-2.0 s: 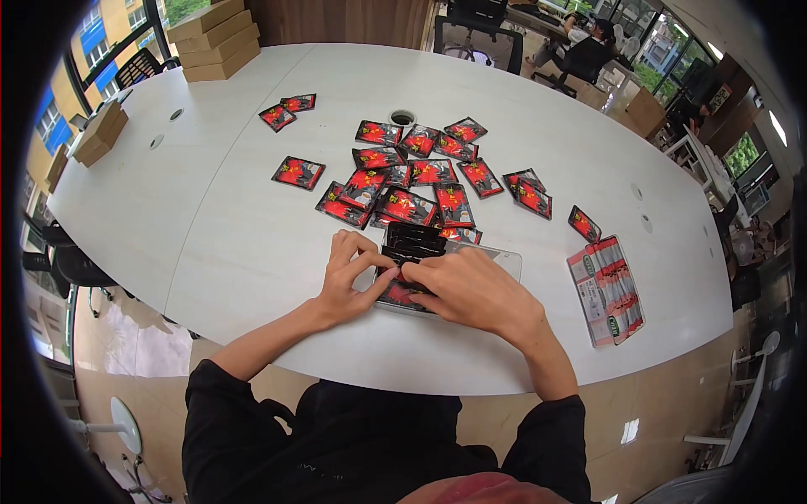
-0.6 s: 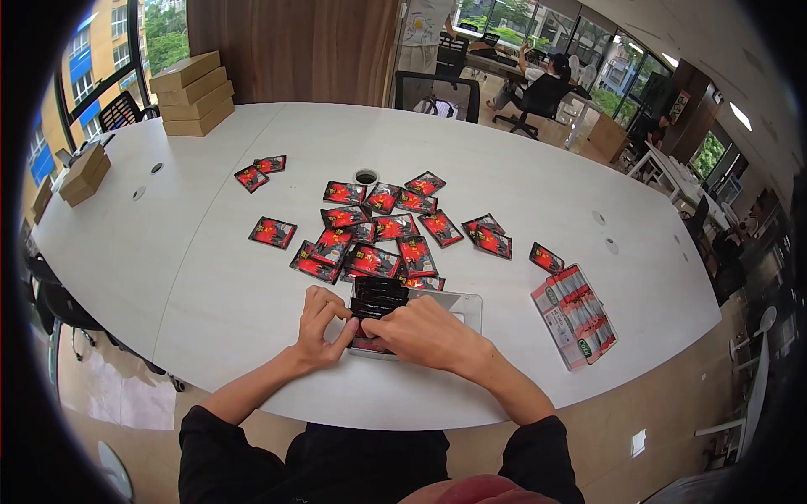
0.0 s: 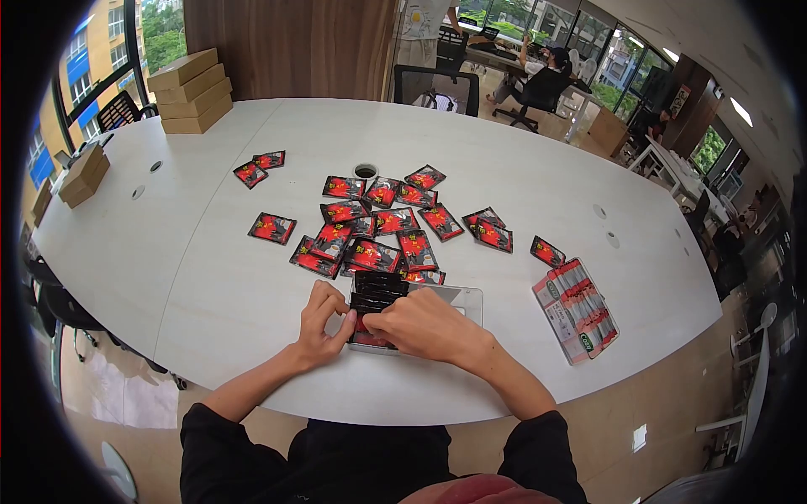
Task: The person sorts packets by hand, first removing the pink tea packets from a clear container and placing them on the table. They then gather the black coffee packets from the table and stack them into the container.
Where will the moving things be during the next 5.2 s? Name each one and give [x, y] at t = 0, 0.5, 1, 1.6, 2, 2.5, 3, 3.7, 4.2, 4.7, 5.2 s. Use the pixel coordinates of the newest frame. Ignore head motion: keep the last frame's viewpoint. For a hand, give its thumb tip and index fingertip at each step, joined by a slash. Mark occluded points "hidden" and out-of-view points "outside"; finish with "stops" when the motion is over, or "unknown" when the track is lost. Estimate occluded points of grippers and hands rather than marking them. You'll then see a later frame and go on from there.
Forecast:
left hand: [352, 314]/[343, 315] [352, 316]/[343, 315] [357, 311]/[347, 316] [356, 311]/[347, 317] [356, 311]/[347, 317] [356, 311]/[347, 316] [356, 312]/[347, 317] [349, 312]/[341, 316] [352, 312]/[343, 316] [353, 313]/[346, 314] [333, 285]/[336, 291]
right hand: [385, 332]/[382, 329] [383, 334]/[385, 334] [385, 334]/[389, 334] [381, 337]/[390, 335] [382, 338]/[391, 336] [381, 336]/[392, 337] [381, 338]/[390, 336] [384, 336]/[386, 334] [380, 323]/[385, 316] [493, 224]/[501, 211] [480, 237]/[487, 223]

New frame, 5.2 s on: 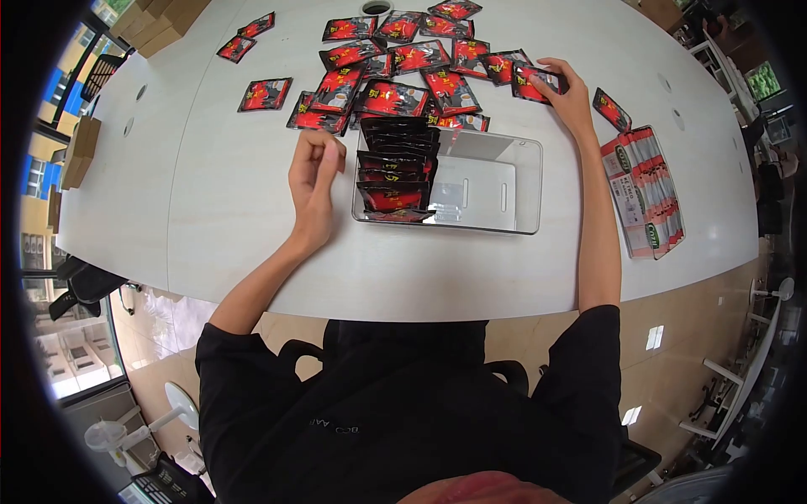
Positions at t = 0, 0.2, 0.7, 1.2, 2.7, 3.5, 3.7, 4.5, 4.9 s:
red and black coffee packet: [535, 83] [552, 74] [510, 73] [559, 57] [518, 63] [506, 74] [497, 82] [486, 99] [510, 101]
red and black coffee packet: [503, 67] [503, 67] [485, 78] [520, 65] hidden [514, 97] [508, 100] [488, 117] [499, 112]
left hand: [331, 145]/[337, 153] [317, 132]/[327, 149] [317, 123]/[322, 145] unknown
right hand: [532, 78]/[540, 62] [548, 69]/[554, 58] [493, 87]/[508, 53] [533, 61]/[578, 43] [519, 68]/[527, 53] [513, 80]/[521, 71] [507, 82]/[506, 68] [472, 106]/[474, 66] [498, 105]/[497, 72]

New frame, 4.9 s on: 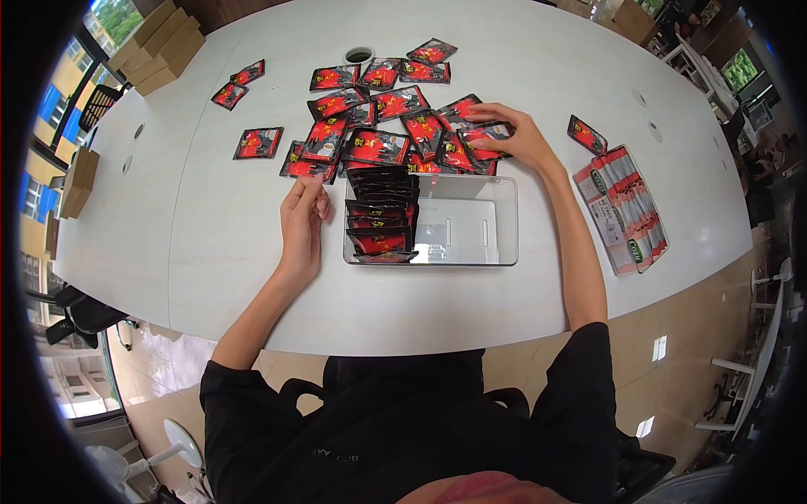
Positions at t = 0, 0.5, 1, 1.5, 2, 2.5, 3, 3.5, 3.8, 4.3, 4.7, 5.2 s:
red and black coffee packet: [485, 140] [511, 129] [509, 110] [469, 141] [486, 165] [508, 113] [478, 170] [467, 191] [463, 188] [463, 221] [452, 233] [443, 197]
red and black coffee packet: [464, 156] [464, 156] [464, 156] [483, 163] [503, 185] [486, 123] [451, 188] [446, 229] [446, 229] [446, 229] [439, 246] [435, 218]
right hand: [474, 145]/[472, 113] [499, 126]/[512, 99] [499, 102]/[504, 102] [465, 128]/[472, 119] [491, 179]/[492, 154] [495, 114]/[503, 90] [468, 173]/[473, 143] [480, 185]/[471, 164] [487, 183]/[471, 169] [473, 212]/[485, 195] [466, 229]/[465, 211] [458, 198]/[449, 171]

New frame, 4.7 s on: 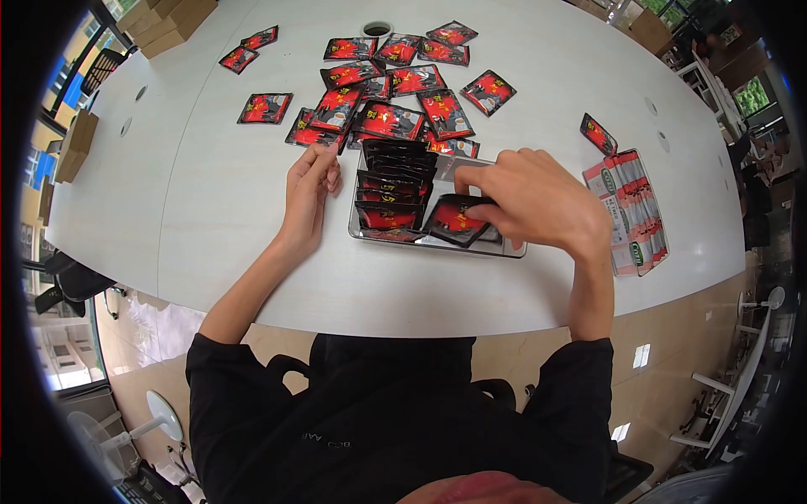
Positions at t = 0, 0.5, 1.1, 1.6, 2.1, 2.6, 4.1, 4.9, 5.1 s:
red and black coffee packet: [462, 215] [456, 177] [464, 159] stops
red and black coffee packet: [450, 227] [450, 197] [457, 181] stops
red and black coffee packet: [488, 92] [488, 92] [485, 91] [520, 126] [521, 132] [456, 214] stops
red and black coffee packet: [445, 113] [445, 113] [445, 113] [445, 113] [445, 113] [445, 113] [458, 124] [463, 108] [454, 97]
red and black coffee packet: [388, 121] [388, 121] [388, 121] [388, 121] [388, 121] [388, 121] [417, 108] [482, 79] [448, 83]
left hand: [333, 147]/[326, 170] [333, 145]/[327, 169] [333, 145]/[327, 169] [333, 145]/[330, 167] [333, 146]/[329, 167] [334, 144]/[328, 168] [432, 133]/[409, 75] [443, 133]/[434, 102] [442, 132]/[434, 102]
right hand: [480, 211]/[480, 193] [474, 180]/[468, 151] [480, 106]/[480, 87] [502, 133]/[506, 98] [523, 116]/[531, 90] [475, 94]/[477, 75] [465, 125]/[464, 114] [466, 112]/[477, 86] [454, 120]/[468, 79]

